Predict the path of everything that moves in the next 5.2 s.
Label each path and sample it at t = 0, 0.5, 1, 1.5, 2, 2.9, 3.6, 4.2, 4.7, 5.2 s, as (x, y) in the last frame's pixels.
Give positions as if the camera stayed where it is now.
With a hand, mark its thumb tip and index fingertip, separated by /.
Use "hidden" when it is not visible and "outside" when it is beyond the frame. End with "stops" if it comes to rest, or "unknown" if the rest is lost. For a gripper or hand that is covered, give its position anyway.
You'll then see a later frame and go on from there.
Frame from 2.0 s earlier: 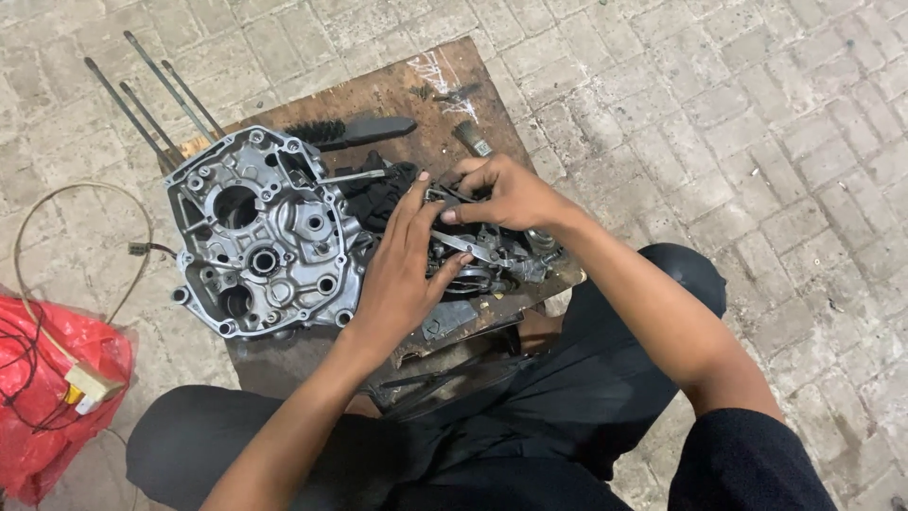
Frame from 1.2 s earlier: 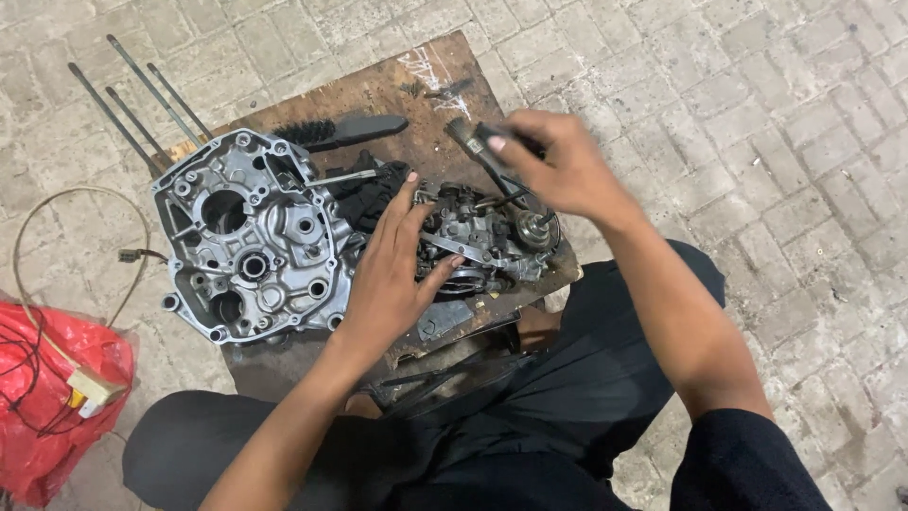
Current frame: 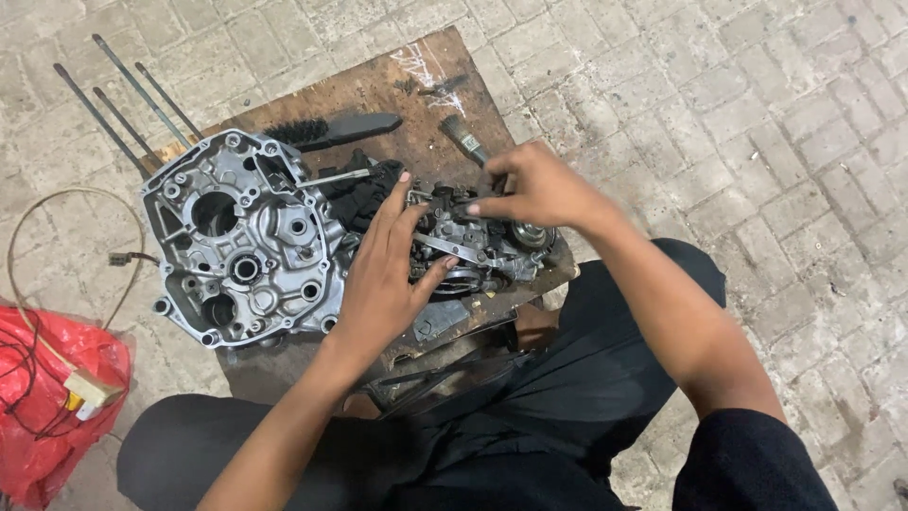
dark-handled screwdriver: (482, 206) (494, 190) (491, 194) (488, 200) (497, 198) (515, 187) (494, 196) (486, 199) (498, 193) (489, 203)
right hand: (477, 210)/(486, 204) (479, 196)/(487, 177) (481, 210)/(483, 196) (487, 213)/(488, 196) (490, 210)/(486, 199) (495, 204)/(498, 205) (488, 213)/(484, 200) (489, 204)/(487, 201) (488, 213)/(488, 200) (484, 215)/(482, 205)

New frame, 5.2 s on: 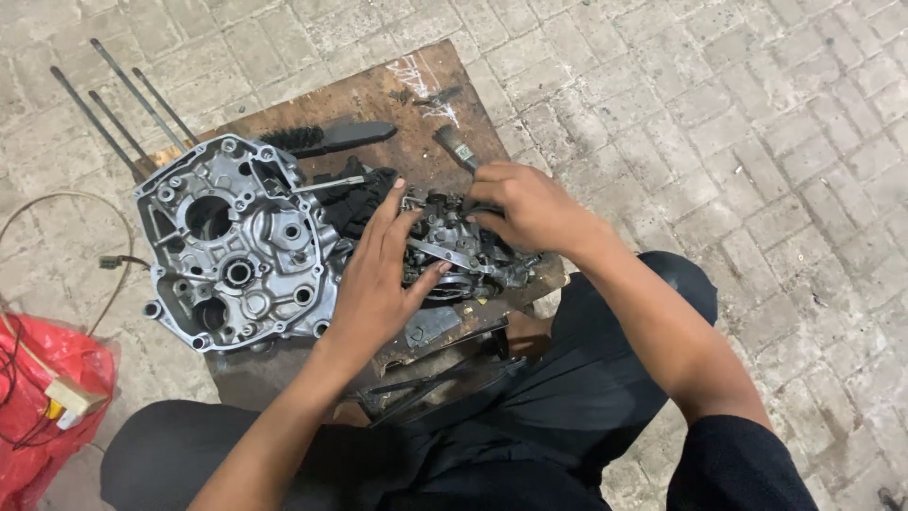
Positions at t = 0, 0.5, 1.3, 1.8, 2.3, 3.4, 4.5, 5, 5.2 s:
dark-handled screwdriver: (484, 209) (503, 191) (488, 201) (484, 198) (480, 201) (534, 169) (503, 186) stops
right hand: (479, 221)/(477, 211) (491, 209)/(491, 211) (485, 218)/(482, 205) (477, 213)/(477, 207) (477, 216)/(472, 204) (525, 186)/(527, 179) (484, 199)/(505, 213) (485, 196)/(511, 212) (482, 202)/(500, 216)

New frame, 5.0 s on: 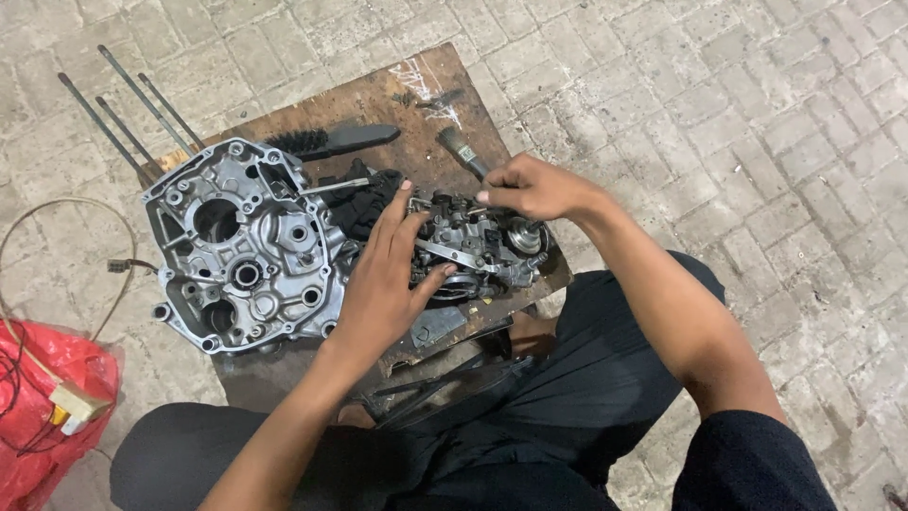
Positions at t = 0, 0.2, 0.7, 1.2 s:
dark-handled screwdriver: (498, 189) (500, 190) (503, 180) (525, 180)
right hand: (487, 199)/(513, 215) (485, 205)/(502, 219) (483, 180)/(491, 205) (505, 202)/(508, 192)

